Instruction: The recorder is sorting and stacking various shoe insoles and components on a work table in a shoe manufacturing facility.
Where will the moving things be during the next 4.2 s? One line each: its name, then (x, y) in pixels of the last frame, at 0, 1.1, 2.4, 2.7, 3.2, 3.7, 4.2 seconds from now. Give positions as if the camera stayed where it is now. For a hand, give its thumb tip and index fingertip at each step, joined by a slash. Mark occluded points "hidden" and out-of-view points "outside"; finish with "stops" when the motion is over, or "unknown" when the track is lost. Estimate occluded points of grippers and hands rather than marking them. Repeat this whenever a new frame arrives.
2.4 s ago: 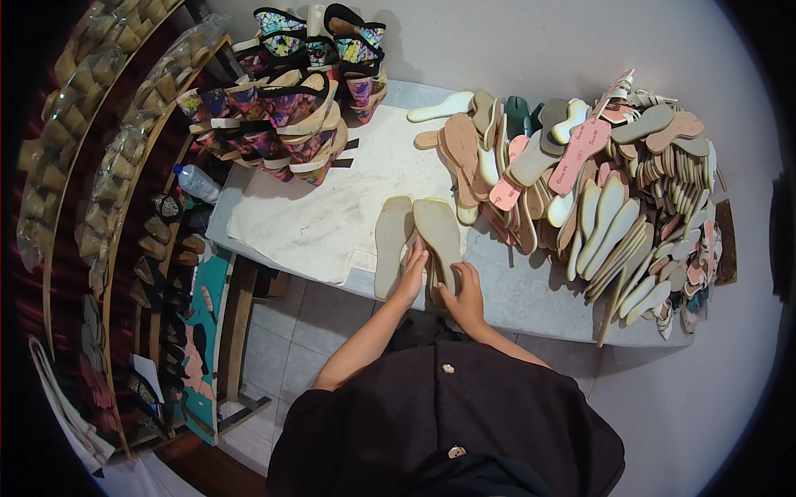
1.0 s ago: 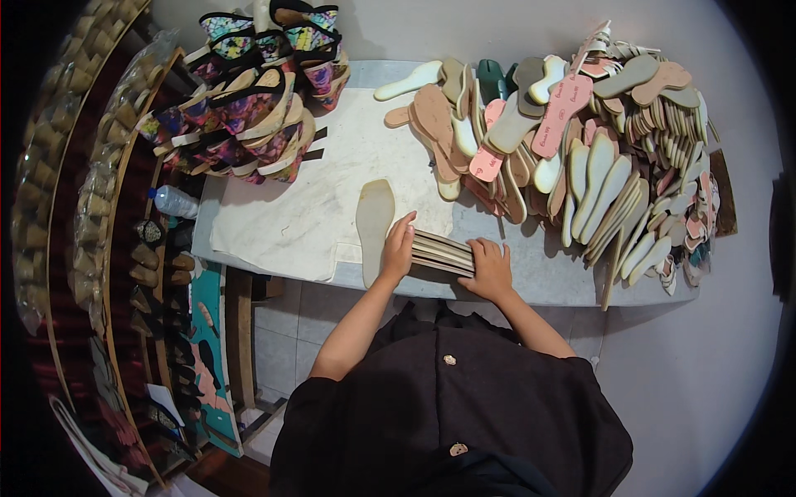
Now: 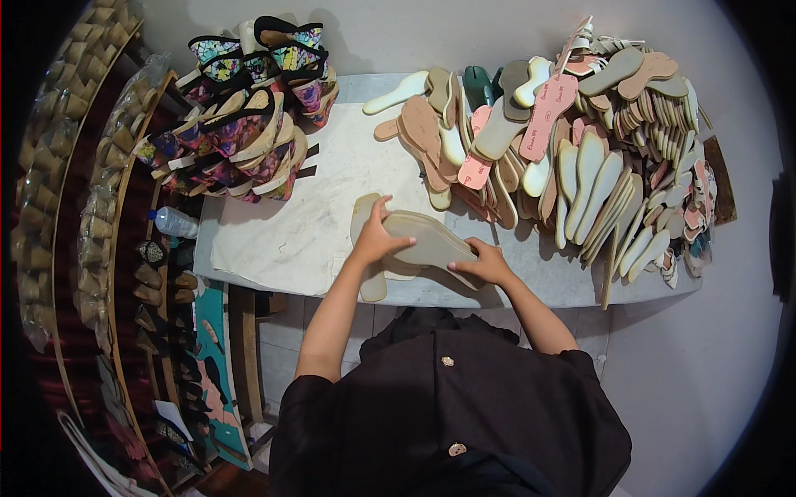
beige insole: (500, 127) (500, 127) (482, 179) (484, 188) (391, 221) (359, 202) (353, 236)
beige insole: hidden hidden hidden hidden (480, 174) (398, 186) (359, 228)
left hand: (412, 243)/(395, 207) (423, 241)/(401, 228) (454, 204)/(463, 211) (468, 217)/(474, 223) (370, 254)/(376, 249) (357, 245)/(361, 234) (360, 266)/(354, 255)
right hand: (451, 267)/(464, 249) (429, 260)/(445, 245) (475, 242)/(470, 227) (494, 255)/(494, 239) (465, 207)/(479, 215) (420, 232)/(423, 233) (374, 277)/(384, 271)

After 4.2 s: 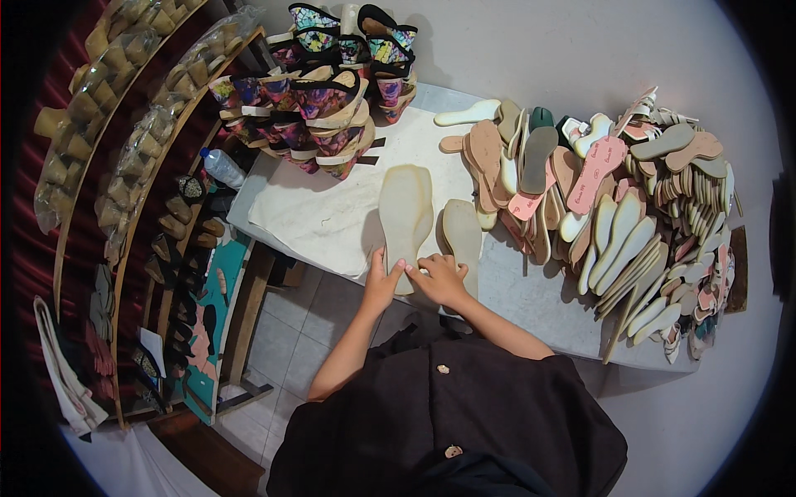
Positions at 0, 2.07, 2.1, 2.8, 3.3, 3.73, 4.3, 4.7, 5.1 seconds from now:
dark grey insole: (537, 158) (531, 156) (526, 156) (408, 218) (409, 229) stops
white insole: hidden hidden hidden hidden hidden (525, 152) (550, 121) (443, 222) (472, 236)
left hand: (397, 259)/(392, 248) (430, 241)/(405, 209) (436, 238)/(411, 206) (411, 255)/(377, 227) (413, 261)/(385, 237) (418, 259)/(391, 237) (444, 237)/(430, 219) (453, 243)/(459, 237) (439, 251)/(429, 230)
right hand: (407, 273)/(416, 271) (527, 199)/(532, 189) (527, 201)/(530, 192) (466, 266)/(469, 250) (466, 266)/(468, 252) (513, 188)/(519, 175) (574, 184)/(575, 165) (454, 292)/(464, 262) (468, 287)/(489, 257)

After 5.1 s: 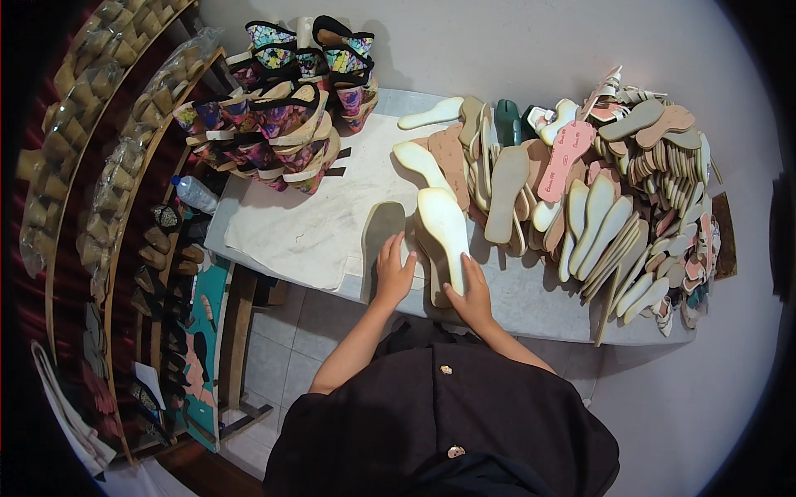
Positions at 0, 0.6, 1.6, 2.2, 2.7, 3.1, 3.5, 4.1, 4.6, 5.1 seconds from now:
white insole: (446, 236) (440, 245) (421, 247) hidden hidden hidden hidden hidden hidden hidden
white insole: (423, 166) (423, 166) (407, 163) (446, 222) (440, 236) (411, 233) stops
beige insole: (505, 193) (505, 193) (505, 193) (505, 193) (505, 193) (507, 191) (418, 200) (382, 237) (384, 234) (381, 231)
tan and white insole: (449, 160) (449, 160) (449, 160) (449, 160) (449, 160) (449, 160) (449, 160) (449, 160) (448, 162) (429, 157)
left hand: (415, 255)/(403, 235) (413, 228)/(405, 213) (424, 175)/(416, 181) (443, 262)/(438, 261) (421, 264)/(415, 248) (426, 253)/(418, 233) (436, 240)/(419, 220) (387, 265)/(361, 248) (390, 268)/(364, 250) (393, 250)/(358, 233)
right hand: (448, 288)/(465, 256) (438, 294)/(458, 266) (426, 296)/(448, 267) (435, 290)/(449, 248) (430, 297)/(442, 259) (488, 246)/(511, 224) (435, 279)/(443, 254) (438, 282)/(440, 262) (454, 199)/(463, 187) (468, 174)/(474, 165)

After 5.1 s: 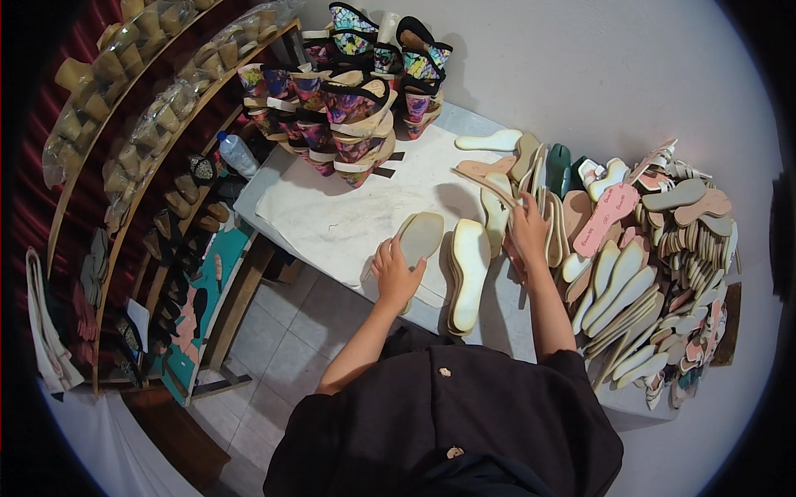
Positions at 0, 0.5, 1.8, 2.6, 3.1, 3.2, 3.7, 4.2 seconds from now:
tan and white insole: (488, 185) (433, 209) (385, 235) (412, 254) stops
left hand: (423, 263)/(394, 238) (451, 255)/(426, 221) (399, 264)/(389, 244) (414, 291)/(392, 250) (343, 303)/(332, 280) (333, 294)/(316, 275) (419, 276)/(410, 238) (428, 267)/(421, 235)
right hand: (515, 209)/(521, 201) (473, 257)/(451, 251) (407, 277)/(399, 275) (457, 300)/(461, 288) (467, 298)/(475, 283) (471, 298)/(479, 282) (457, 297)/(480, 266) (493, 250)/(506, 239)

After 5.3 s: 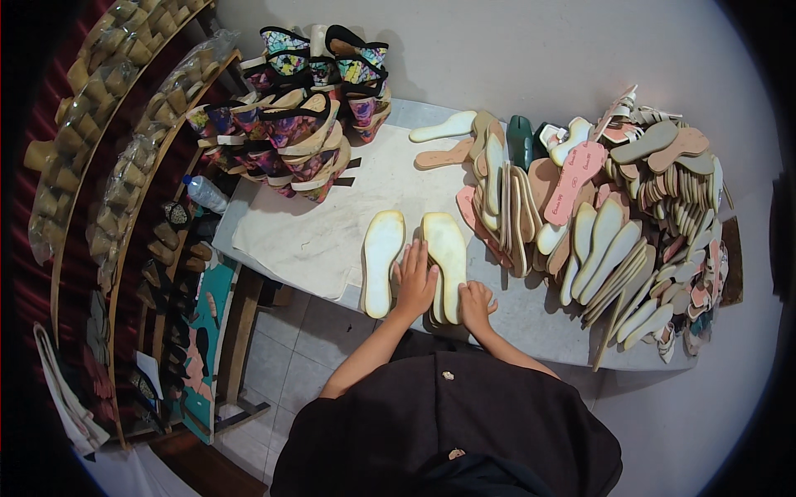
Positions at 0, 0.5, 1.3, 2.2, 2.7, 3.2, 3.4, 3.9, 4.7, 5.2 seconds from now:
stack of beige insoles: (440, 273) (440, 273) (440, 273) (440, 273) (440, 273) (440, 273) (440, 273) (440, 269) (457, 282) (467, 293)
white insole: (495, 168) (494, 179) (444, 237) (446, 256) (446, 256) hidden hidden hidden hidden hidden
small bunch of white insoles: (515, 217) (515, 217) (515, 217) (515, 217) (488, 212) (445, 259) (443, 259) (439, 259) hidden hidden
left hand: (435, 269)/(426, 244) (448, 275)/(442, 251) (428, 249)/(427, 235) (450, 277)/(453, 253) (455, 279)/(446, 247) (434, 268)/(415, 240) (429, 265)/(415, 238) (432, 269)/(435, 266) (435, 282)/(432, 271) (453, 303)/(454, 268)
right hand: (460, 287)/(462, 290) (480, 237)/(489, 234) (442, 288)/(441, 273) (470, 265)/(474, 247) (507, 219)/(509, 210) (467, 307)/(460, 294) (452, 321)/(448, 304) (453, 272)/(455, 271) (467, 317)/(496, 272) (466, 330)/(486, 283)

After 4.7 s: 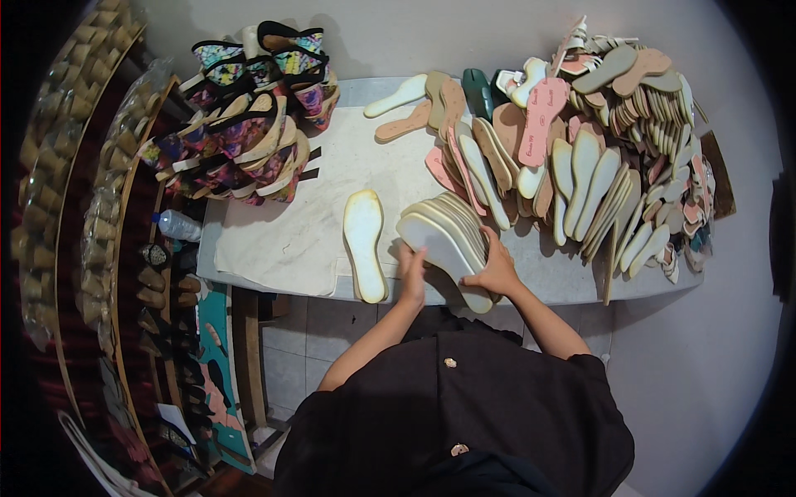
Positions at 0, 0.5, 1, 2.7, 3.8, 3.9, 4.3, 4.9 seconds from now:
stack of beige insoles: (448, 247) (464, 252) (470, 256) (473, 260) (425, 233) stops
left hand: (425, 252)/(419, 241) (448, 269)/(440, 234) (450, 290)/(457, 233) (442, 281)/(474, 229) (412, 241)/(394, 222) (404, 243)/(392, 231) (413, 248)/(423, 246) (380, 237)/(381, 224)
right hand: (466, 280)/(485, 228) (468, 294)/(477, 241) (468, 297)/(480, 245) (465, 282)/(488, 240) (423, 239)/(444, 225) (424, 237)/(448, 216) (442, 231)/(436, 226) (507, 231)/(513, 209)

